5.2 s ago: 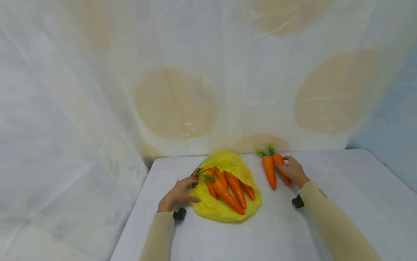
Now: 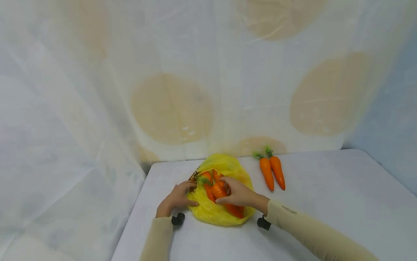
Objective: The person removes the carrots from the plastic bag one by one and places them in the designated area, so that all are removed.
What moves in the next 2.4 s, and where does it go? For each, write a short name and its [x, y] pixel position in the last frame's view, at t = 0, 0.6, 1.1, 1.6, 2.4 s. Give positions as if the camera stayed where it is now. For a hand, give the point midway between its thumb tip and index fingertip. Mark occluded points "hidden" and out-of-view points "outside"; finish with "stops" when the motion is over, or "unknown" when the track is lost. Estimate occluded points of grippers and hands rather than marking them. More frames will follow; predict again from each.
orange carrot with green top: [224, 199] [225, 198] [226, 195] [228, 189] [247, 180]
right hand: [218, 190] [218, 193] [219, 188] [221, 180] [239, 168]

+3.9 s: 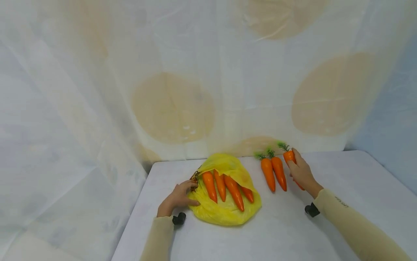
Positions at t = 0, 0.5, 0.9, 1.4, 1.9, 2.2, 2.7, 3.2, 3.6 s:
orange carrot with green top: [294, 166] [298, 167] [295, 170] [291, 171] [292, 174] stops
right hand: [291, 153] [297, 159] [293, 163] [291, 163] [292, 165] [292, 166] [291, 164] [296, 163] [294, 156]

